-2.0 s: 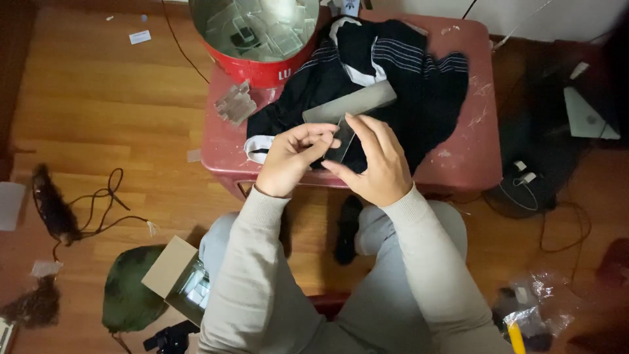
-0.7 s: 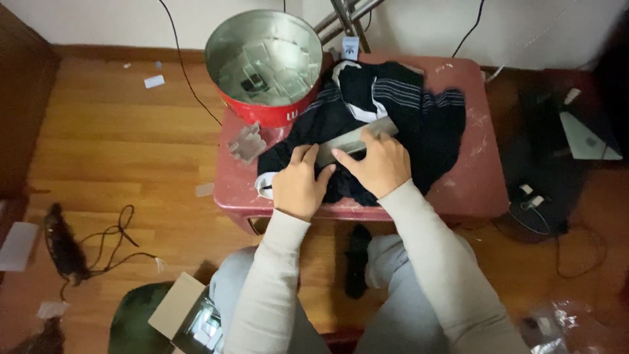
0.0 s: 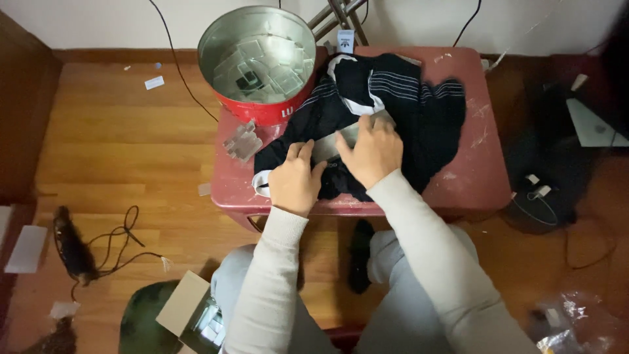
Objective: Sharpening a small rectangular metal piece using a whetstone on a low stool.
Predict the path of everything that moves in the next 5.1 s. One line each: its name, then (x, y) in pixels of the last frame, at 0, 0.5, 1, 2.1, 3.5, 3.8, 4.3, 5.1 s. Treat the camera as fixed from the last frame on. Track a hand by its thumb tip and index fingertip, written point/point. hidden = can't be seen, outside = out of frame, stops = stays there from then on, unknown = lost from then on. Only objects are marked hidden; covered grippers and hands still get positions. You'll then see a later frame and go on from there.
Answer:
small clear rectangular plate: (354, 138) (353, 136) (346, 146) (341, 149) (344, 146) (345, 143) (344, 144) (348, 137)
right hand: (335, 135)/(364, 124) (336, 135)/(364, 122) (330, 146)/(359, 132) (322, 149)/(352, 139) (327, 145)/(358, 134) (330, 144)/(360, 132) (329, 145)/(359, 131) (333, 137)/(361, 124)

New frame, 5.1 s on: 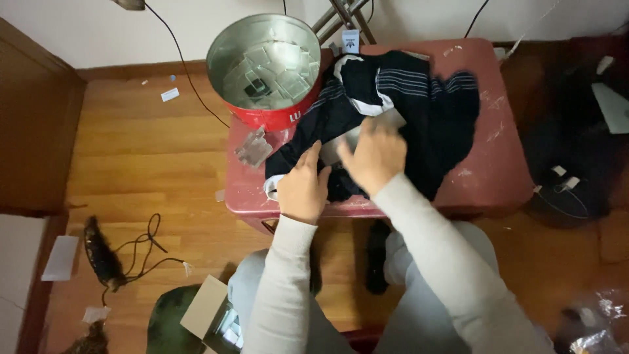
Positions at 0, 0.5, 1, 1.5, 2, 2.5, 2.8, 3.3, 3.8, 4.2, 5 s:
small clear rectangular plate: (356, 141) (360, 133) (357, 143) (350, 149) (351, 143) (362, 130) (367, 129) (360, 129) (356, 136) stops
right hand: (341, 141)/(369, 127) (344, 133)/(372, 120) (343, 142)/(369, 131) (336, 151)/(361, 137) (338, 144)/(362, 127) (348, 130)/(373, 120) (353, 131)/(379, 117) (348, 131)/(372, 120) (342, 139)/(364, 127) (340, 137)/(361, 125) (342, 135)/(364, 120)

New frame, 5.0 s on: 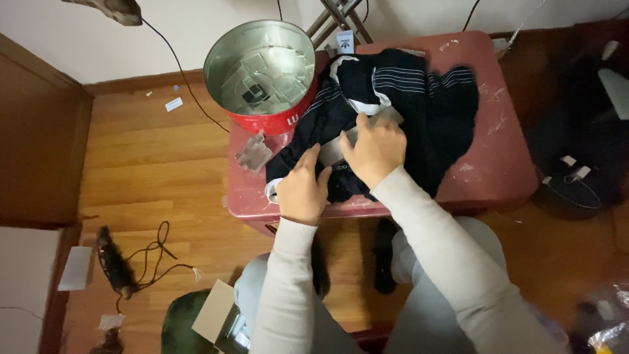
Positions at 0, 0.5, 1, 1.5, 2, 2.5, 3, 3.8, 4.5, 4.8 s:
small clear rectangular plate: (355, 134) (358, 135) (348, 147) (348, 146) (357, 129) (358, 130) (350, 143) (353, 146) (360, 131) (358, 131)
right hand: (341, 134)/(363, 118) (343, 137)/(366, 121) (335, 150)/(358, 135) (336, 148)/(354, 129) (344, 131)/(365, 116) (345, 131)/(366, 118) (336, 143)/(357, 127) (340, 146)/(362, 130) (347, 131)/(370, 116) (346, 132)/(367, 119)

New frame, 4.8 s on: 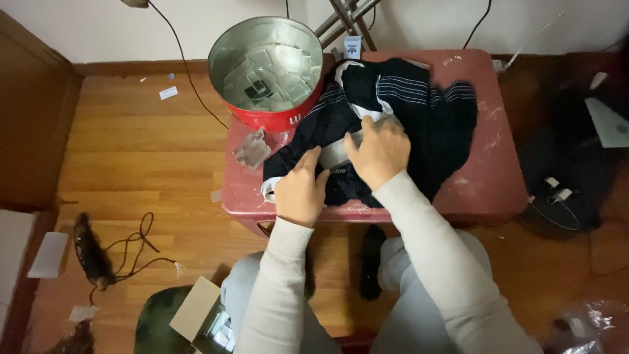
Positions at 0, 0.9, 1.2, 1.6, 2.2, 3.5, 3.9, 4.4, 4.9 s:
small clear rectangular plate: (359, 136) (349, 150) (350, 152) (359, 135) (362, 135) (351, 152) (364, 132) (355, 144) (349, 153)
right hand: (347, 136)/(368, 124) (338, 151)/(359, 134) (337, 154)/(359, 141) (345, 140)/(367, 128) (351, 136)/(373, 122) (338, 153)/(360, 140) (352, 132)/(373, 121) (343, 148)/(364, 134) (337, 154)/(359, 146)

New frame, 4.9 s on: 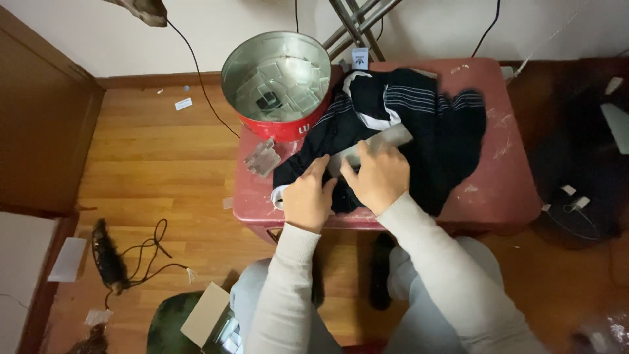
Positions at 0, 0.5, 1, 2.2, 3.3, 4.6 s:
small clear rectangular plate: (355, 159) (361, 150) (368, 141) (361, 151) (365, 148) (367, 139)
right hand: (343, 160)/(365, 152) (350, 151)/(370, 139) (357, 141)/(377, 128) (350, 152)/(370, 137) (351, 148)/(372, 141) (356, 138)/(377, 125)

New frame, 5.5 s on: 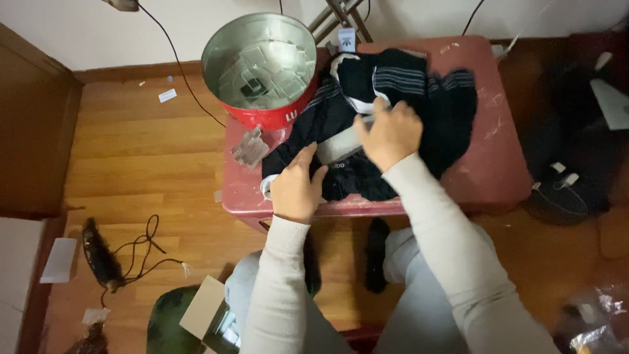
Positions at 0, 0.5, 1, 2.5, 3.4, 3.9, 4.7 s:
small clear rectangular plate: (370, 118) (374, 137) (358, 151) (364, 152) (349, 156) (342, 157) (342, 154)
left hand: (323, 170)/(314, 148) (340, 159)/(335, 144) (333, 159)/(334, 145) (331, 171)/(319, 151) (327, 175)/(314, 141) stops
right hand: (357, 120)/(381, 108) (393, 107)/(367, 148) (371, 123)/(347, 165) (344, 154)/(372, 143) (332, 156)/(360, 143) (326, 158)/(352, 144) (323, 155)/(352, 140)

